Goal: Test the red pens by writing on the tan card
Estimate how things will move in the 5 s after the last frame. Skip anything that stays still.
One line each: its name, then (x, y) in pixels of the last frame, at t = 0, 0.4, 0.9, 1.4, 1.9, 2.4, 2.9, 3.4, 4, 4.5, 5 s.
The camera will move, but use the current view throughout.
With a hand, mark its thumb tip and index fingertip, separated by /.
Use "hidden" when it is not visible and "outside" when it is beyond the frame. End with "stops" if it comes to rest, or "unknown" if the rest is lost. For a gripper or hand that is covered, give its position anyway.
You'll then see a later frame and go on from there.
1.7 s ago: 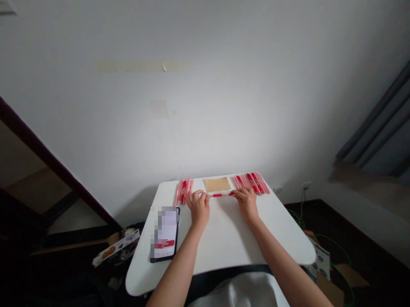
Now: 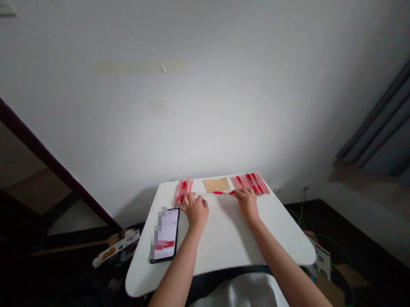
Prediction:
left hand: (204, 203)/(204, 202) (204, 200)/(204, 198) (205, 199)/(203, 197) (209, 199)/(208, 194) (208, 198)/(209, 197) (206, 198)/(206, 196) (207, 202)/(206, 201) (207, 201)/(207, 201) (206, 201)/(206, 200) (210, 201)/(209, 195) (210, 199)/(211, 198)

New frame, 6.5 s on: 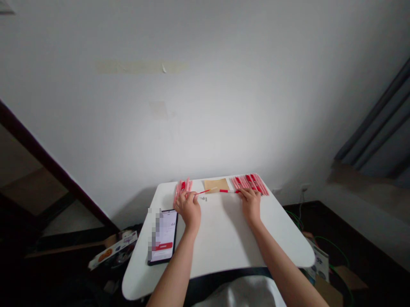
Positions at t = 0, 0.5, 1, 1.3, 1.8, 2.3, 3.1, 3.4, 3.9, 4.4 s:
clear pen barrel with red grip: (225, 191) (227, 189) (226, 189) (226, 189) (226, 189) (226, 189) (222, 194) (220, 198) (219, 199) (216, 195)
thin red ink refill: (203, 193) (206, 193) (210, 197) (210, 197) (211, 197) (208, 196) (208, 192) stops
red and clear pen cap: (239, 192) (240, 191) (240, 191) (240, 191) (240, 191) (239, 191) (235, 193) (233, 196) (232, 197) (235, 194)
left hand: (195, 197)/(197, 195) (203, 200)/(203, 199) (206, 205)/(206, 205) (206, 206)/(206, 205) (206, 206)/(206, 205) (206, 206)/(207, 206) (210, 203)/(209, 199) (212, 203)/(213, 198) (213, 203)/(214, 200) (208, 201)/(208, 197)
right hand: (241, 192)/(237, 191) (242, 191)/(239, 190) (242, 191)/(238, 190) (242, 191)/(238, 190) (241, 191)/(238, 190) (241, 191)/(238, 191) (237, 192)/(234, 193) (234, 194)/(231, 195) (233, 195)/(230, 194) (238, 192)/(234, 193)

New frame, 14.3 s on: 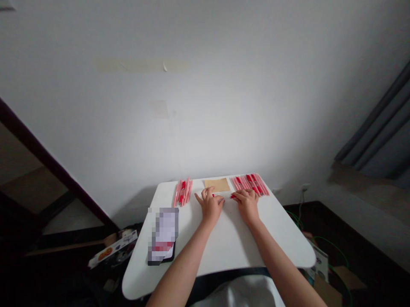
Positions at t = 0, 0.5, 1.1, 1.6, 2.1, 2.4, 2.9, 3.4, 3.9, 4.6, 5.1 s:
clear pen barrel with red grip: (220, 197) (220, 199) (220, 198) (220, 198) (214, 197) (212, 197) (211, 197) (211, 197) (212, 196) (216, 198) (215, 198)
red and clear pen cap: (233, 196) (233, 196) (234, 195) (237, 193) (235, 196) (230, 201) (229, 200) (223, 195) stops
small red pen end plug: hidden hidden hidden hidden (218, 192) (216, 191) (215, 191) (216, 191) (216, 192) (225, 199) (219, 196)
left hand: (222, 202)/(223, 199) (223, 202)/(224, 200) (222, 202)/(223, 200) (222, 202)/(222, 200) (216, 197)/(215, 196) (213, 196)/(213, 195) (213, 196)/(212, 195) (212, 196)/(212, 195) (213, 196)/(212, 195) (221, 201)/(222, 200) (218, 199)/(218, 198)
right hand: (235, 195)/(231, 195) (235, 196)/(230, 195) (236, 195)/(232, 195) (240, 193)/(236, 192) (237, 195)/(235, 194) (233, 199)/(228, 199) (232, 199)/(227, 200) (227, 201)/(222, 197) (230, 198)/(225, 194) (229, 199)/(226, 196) (233, 196)/(230, 196)

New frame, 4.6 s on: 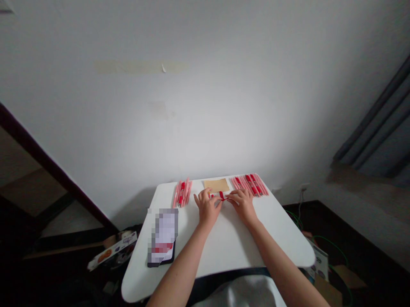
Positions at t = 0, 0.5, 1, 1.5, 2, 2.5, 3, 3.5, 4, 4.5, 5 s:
left hand: (220, 202)/(221, 200) (217, 200)/(217, 198) (216, 199)/(216, 197) (215, 199)/(216, 197) (215, 199)/(216, 197) (217, 200)/(217, 198) (221, 202)/(221, 200) (219, 200)/(218, 199) (212, 197)/(211, 194) (209, 196)/(210, 193) (206, 199)/(205, 193)
right hand: (228, 199)/(226, 197) (233, 196)/(230, 197) (232, 199)/(227, 196) (228, 200)/(224, 200) (228, 198)/(223, 198) (230, 196)/(227, 194) (228, 197)/(227, 197) (232, 197)/(232, 197) (229, 195)/(228, 197) (227, 194)/(229, 198) (234, 191)/(233, 193)

